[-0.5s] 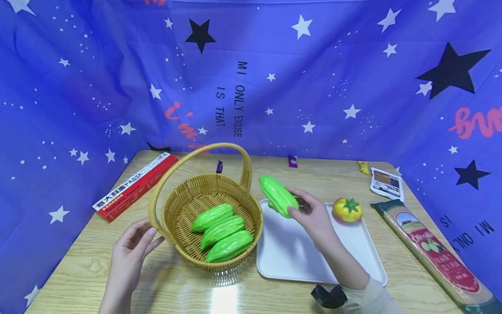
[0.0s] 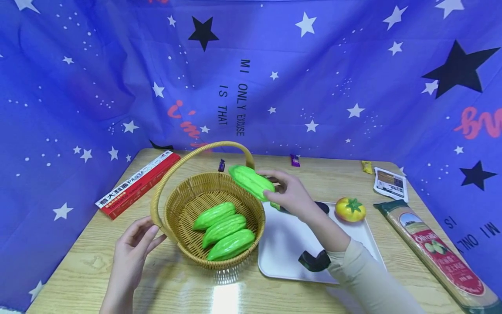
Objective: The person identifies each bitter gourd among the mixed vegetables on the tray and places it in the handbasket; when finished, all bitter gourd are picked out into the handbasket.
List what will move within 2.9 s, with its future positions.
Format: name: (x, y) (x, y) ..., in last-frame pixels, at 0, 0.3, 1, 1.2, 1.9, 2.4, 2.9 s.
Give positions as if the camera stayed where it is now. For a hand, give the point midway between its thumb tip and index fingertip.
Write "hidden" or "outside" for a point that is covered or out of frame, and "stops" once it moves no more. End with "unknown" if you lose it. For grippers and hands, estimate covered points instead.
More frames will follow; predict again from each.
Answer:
green bitter gourd: (253, 182) (231, 179) (205, 185) (203, 187) (205, 204) (205, 204) hidden
right hand: (268, 182) (248, 176) (221, 178) (218, 179) (219, 194) (218, 194) unknown

